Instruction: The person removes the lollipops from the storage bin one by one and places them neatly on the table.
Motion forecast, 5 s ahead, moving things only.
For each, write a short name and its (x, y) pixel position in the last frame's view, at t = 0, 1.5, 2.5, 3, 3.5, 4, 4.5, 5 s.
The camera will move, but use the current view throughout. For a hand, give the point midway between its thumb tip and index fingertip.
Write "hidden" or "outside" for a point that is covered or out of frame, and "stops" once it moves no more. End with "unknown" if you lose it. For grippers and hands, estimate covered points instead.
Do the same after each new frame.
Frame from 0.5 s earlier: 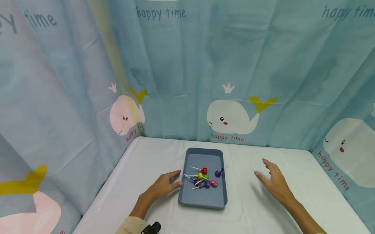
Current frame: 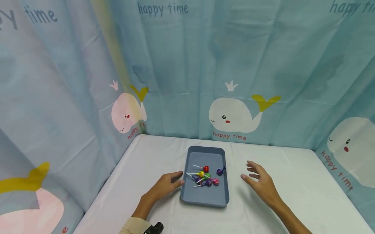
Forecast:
pink lollipop: (216, 181) hidden (213, 181) (211, 180) (210, 179) (213, 178) (219, 178) (231, 176)
right hand: (242, 169) (209, 175) (207, 180) (205, 181) (204, 181) (208, 180) (216, 179) (228, 176)

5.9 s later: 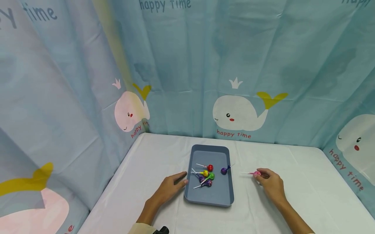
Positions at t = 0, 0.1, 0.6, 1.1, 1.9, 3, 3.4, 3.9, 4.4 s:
right hand: (254, 174) (255, 174) (258, 173) (258, 174) (258, 169) (228, 170) (219, 173) (212, 173) (207, 172)

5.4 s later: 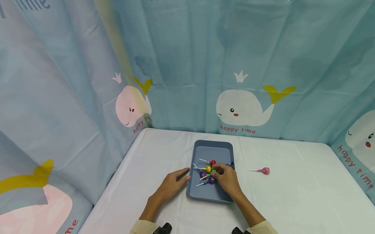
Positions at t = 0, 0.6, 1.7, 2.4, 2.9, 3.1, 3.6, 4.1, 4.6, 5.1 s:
green lollipop: (212, 173) (213, 171) (233, 171) (247, 173) (257, 175) (260, 176) (267, 176) stops
right hand: (209, 172) (209, 172) (230, 171) (244, 173) (254, 176) (258, 177) (266, 177) (266, 177) (267, 177) (263, 172)

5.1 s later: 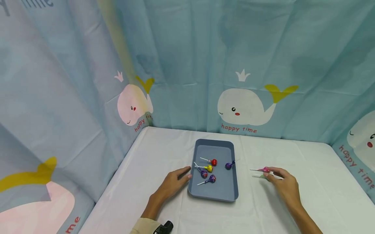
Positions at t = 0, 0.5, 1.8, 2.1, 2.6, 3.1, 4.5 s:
right hand: (263, 172) (251, 170) (221, 174) (215, 175) (210, 175) stops

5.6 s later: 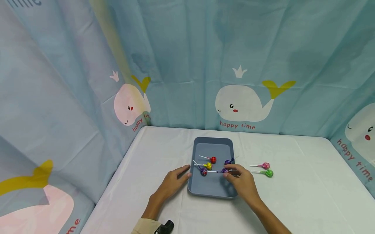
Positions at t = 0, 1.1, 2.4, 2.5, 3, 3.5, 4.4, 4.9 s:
purple lollipop: (223, 171) (244, 174) (268, 180) (269, 180) (270, 180) (269, 180) hidden hidden
right hand: (221, 172) (243, 175) (268, 181) (269, 181) (271, 181) (271, 180) (260, 172) (250, 171)

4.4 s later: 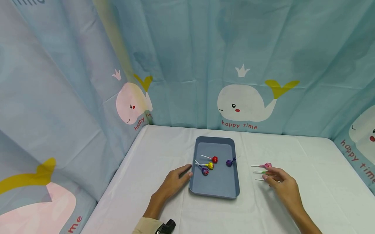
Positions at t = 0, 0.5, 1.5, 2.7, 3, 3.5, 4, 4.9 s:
right hand: (262, 173) (252, 171) (229, 172) (212, 169) (209, 168) (208, 167) stops

